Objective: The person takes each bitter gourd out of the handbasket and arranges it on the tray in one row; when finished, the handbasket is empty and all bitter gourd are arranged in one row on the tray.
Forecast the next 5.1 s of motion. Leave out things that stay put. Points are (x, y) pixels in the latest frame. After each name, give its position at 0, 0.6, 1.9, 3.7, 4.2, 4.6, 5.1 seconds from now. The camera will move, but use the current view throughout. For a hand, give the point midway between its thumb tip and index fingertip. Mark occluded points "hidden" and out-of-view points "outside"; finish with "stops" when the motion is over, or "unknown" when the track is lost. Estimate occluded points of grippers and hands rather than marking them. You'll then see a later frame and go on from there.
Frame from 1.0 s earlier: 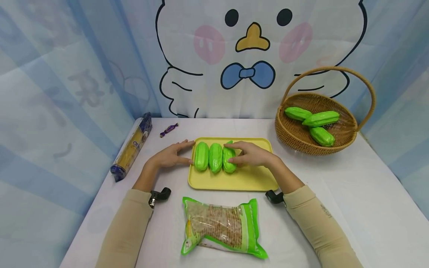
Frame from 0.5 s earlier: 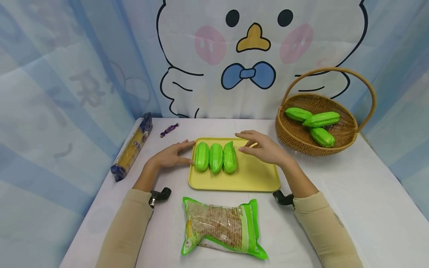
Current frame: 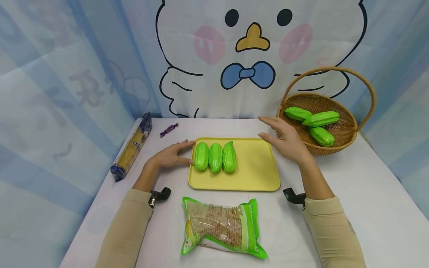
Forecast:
green bitter gourd: (322, 136) (322, 136) (322, 136) hidden (316, 133) (310, 129) (309, 111)
right hand: (260, 127) (280, 117) (312, 120) unknown

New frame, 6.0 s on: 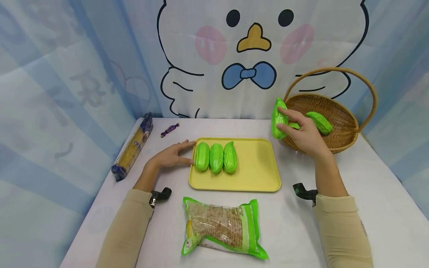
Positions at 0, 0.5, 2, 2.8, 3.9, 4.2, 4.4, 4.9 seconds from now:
green bitter gourd: (280, 119) (268, 128) (247, 154) (244, 157) stops
right hand: (278, 117) (267, 127) (245, 151) stops

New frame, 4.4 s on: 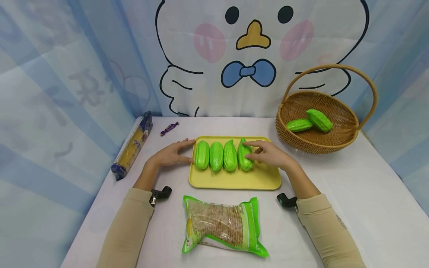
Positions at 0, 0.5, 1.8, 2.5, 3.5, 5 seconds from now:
green bitter gourd: (320, 121) (320, 121) (320, 121) (320, 121) (318, 120) (322, 130)
right hand: (244, 150) (243, 151) (282, 112) (300, 106) (308, 114) (315, 124)

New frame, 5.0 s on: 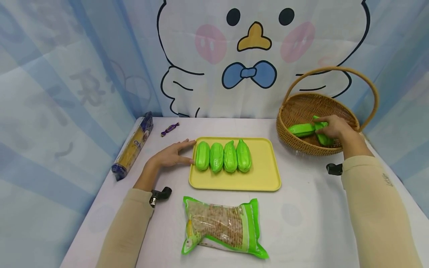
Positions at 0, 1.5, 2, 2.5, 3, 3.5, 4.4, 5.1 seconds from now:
green bitter gourd: (323, 132) (303, 110) (288, 123) (275, 126) (266, 140) (260, 152) (258, 156) (262, 155)
right hand: (316, 126) (299, 104) (285, 118) (272, 125) (263, 137) (257, 150) (254, 155) (258, 154)

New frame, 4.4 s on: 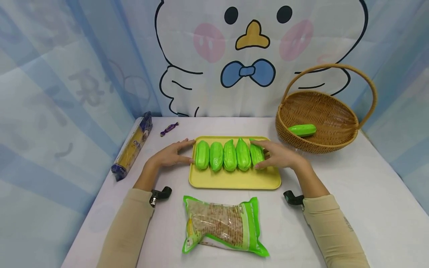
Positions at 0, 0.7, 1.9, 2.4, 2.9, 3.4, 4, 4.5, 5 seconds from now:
right hand: (253, 154) (258, 153) (256, 153) (255, 154) (260, 149) (282, 120) (295, 112) (304, 117) (301, 123)

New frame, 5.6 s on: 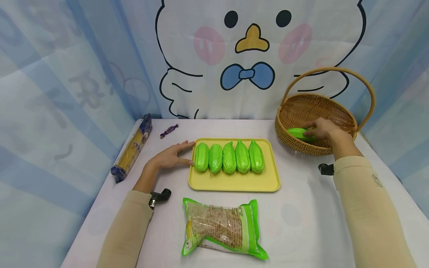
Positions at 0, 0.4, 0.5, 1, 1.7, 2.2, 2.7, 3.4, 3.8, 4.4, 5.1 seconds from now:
green bitter gourd: (301, 134) (302, 135) (302, 134) (306, 133) (303, 118) (300, 113) (284, 126) (272, 140) (273, 147) (272, 152) hidden
right hand: (304, 131) (305, 131) (304, 130) (303, 126) (299, 110) (301, 107) (284, 120) (270, 136) (269, 143) (268, 147) unknown

